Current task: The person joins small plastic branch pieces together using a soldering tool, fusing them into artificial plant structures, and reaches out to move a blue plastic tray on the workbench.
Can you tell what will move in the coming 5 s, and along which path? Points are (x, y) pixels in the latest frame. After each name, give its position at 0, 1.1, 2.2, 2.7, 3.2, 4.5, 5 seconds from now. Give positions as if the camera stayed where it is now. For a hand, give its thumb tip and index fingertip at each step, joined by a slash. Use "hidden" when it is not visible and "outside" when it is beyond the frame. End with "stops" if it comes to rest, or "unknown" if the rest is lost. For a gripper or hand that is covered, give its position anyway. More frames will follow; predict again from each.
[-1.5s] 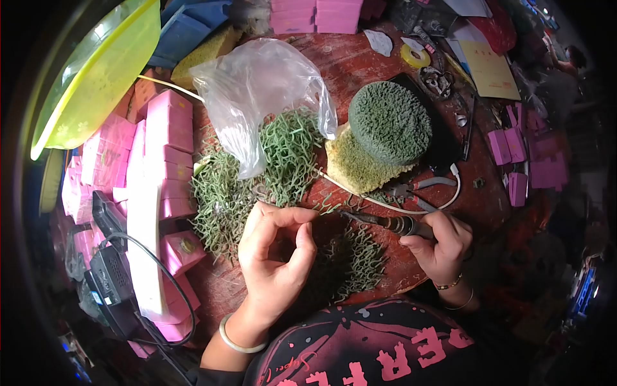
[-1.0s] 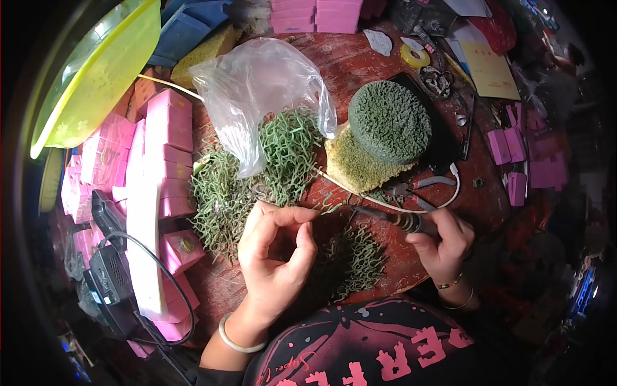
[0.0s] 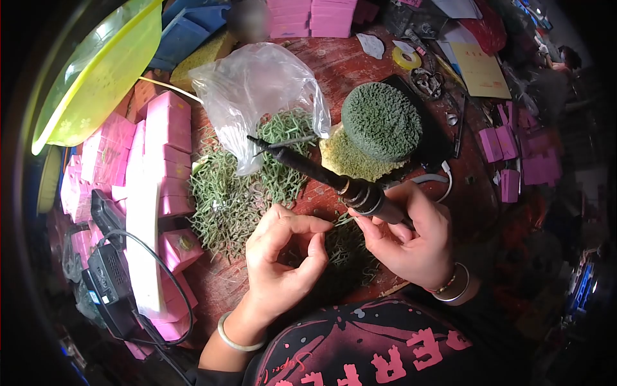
black soldering iron: (355, 191) (352, 191) (409, 191) (394, 213) (393, 213) (406, 196) (397, 218)
small green plastic branch piece: (342, 220) (343, 222) (329, 215) (326, 214) (325, 214) (320, 208) (320, 209)
left hand: (319, 236)/(323, 224) (320, 237)/(323, 226) (305, 226)/(310, 215) (305, 225)/(309, 218) (305, 227)/(310, 217) (298, 220)/(292, 202) (298, 222)/(293, 203)
right hand: (364, 219)/(378, 207) (366, 217)/(378, 206) (420, 206)/(438, 206) (392, 229)/(418, 218) (390, 227)/(417, 219) (412, 211)/(434, 211) (394, 233)/(421, 218)

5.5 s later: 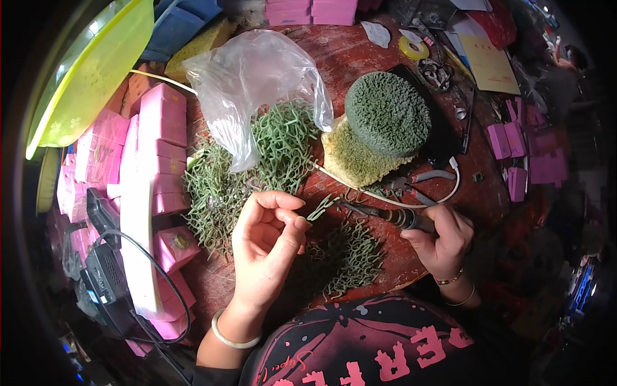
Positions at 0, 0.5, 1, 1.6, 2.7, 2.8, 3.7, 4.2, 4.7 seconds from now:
black soldering iron: (397, 217) (397, 217) (414, 208) (396, 217) (407, 189) (414, 190) (352, 180) (353, 183) (418, 188)
small green plastic branch piece: (321, 207) (321, 207) (322, 207) (321, 209) (323, 209) (324, 209) (343, 232) stops
left hand: (299, 222)/(293, 202) (298, 222)/(294, 202) (299, 222)/(294, 203) (299, 221)/(295, 204) (301, 222)/(294, 204) (302, 222)/(295, 204) (319, 241)/(318, 218) (320, 241)/(321, 218) (321, 241)/(318, 213)
right hand: (394, 234)/(424, 219) (393, 234)/(425, 220) (408, 223)/(434, 215) (394, 235)/(423, 218) (411, 207)/(438, 210) (411, 207)/(438, 212) (368, 219)/(379, 206) (370, 215)/(376, 207) (422, 207)/(443, 204)

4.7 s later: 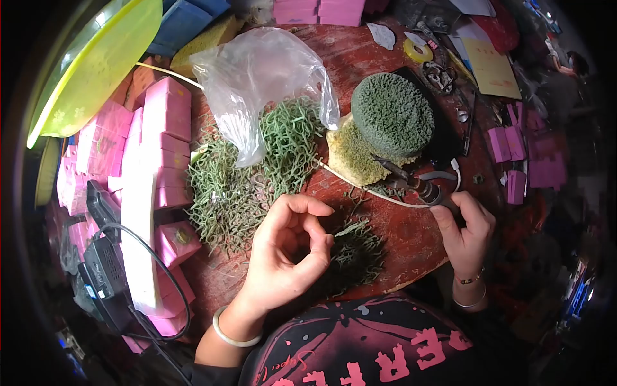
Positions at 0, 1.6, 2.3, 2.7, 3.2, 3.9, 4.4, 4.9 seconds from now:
black soldering iron: (420, 187) (406, 232) (416, 229) (419, 226) (402, 234) (415, 232) (424, 198) (423, 202)
left hand: (326, 238)/(323, 210) (323, 233)/(318, 205) (322, 233)/(318, 206) (322, 233)/(318, 206) (323, 233)/(318, 205) (324, 235)/(319, 207) (289, 206)/(270, 199) (287, 207)/(270, 210)
right hand: (424, 206)/(445, 204) (401, 249)/(432, 233) (407, 244)/(435, 229) (413, 239)/(439, 226) (396, 250)/(429, 234) (405, 247)/(433, 231) (428, 212)/(447, 213) (425, 216)/(446, 210)

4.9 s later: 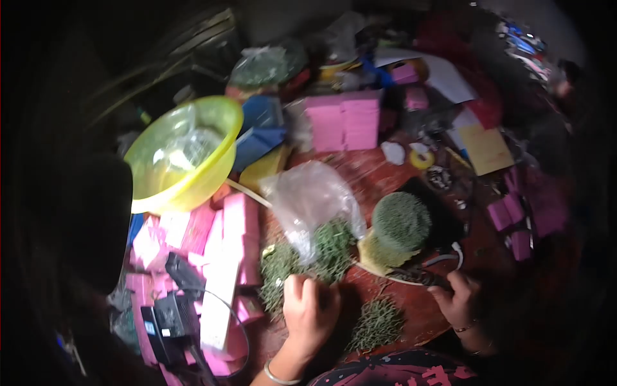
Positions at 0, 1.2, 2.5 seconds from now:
blue plastic tray: (257, 132) (257, 132) (282, 124)
left hand: (331, 288)/(321, 289) (336, 296)/(319, 321) (334, 294)/(318, 312)
right hand: (424, 287)/(444, 281) (307, 155)/(324, 146) (325, 104)/(331, 110)

